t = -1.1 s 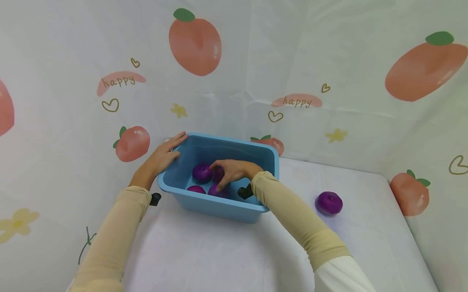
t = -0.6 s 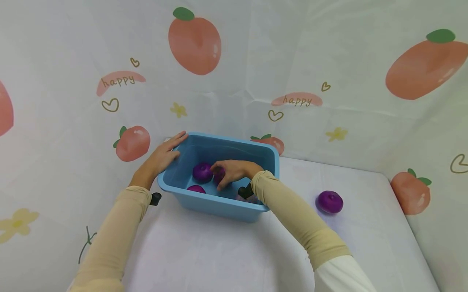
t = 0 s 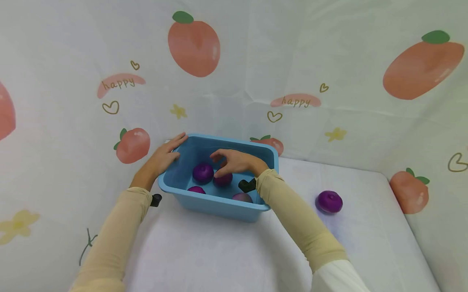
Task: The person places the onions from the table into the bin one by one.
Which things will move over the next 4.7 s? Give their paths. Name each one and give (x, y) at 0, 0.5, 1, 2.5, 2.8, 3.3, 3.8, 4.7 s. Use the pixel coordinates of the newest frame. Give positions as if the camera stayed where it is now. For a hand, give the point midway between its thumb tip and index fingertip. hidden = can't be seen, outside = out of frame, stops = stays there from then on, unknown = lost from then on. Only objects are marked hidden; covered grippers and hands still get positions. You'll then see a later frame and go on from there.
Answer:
purple onion: (329, 202) (329, 202) (329, 202) (326, 197) (319, 189) (306, 165) (281, 140) (208, 151)
right hand: (210, 167) (258, 149) (311, 178) (320, 196) (312, 186) (300, 163) (274, 136) (199, 151)

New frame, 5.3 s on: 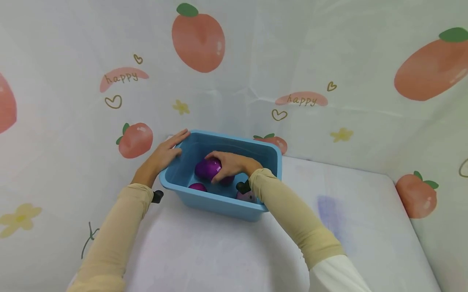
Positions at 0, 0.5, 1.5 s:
purple onion: (211, 168) (215, 175) (223, 193)

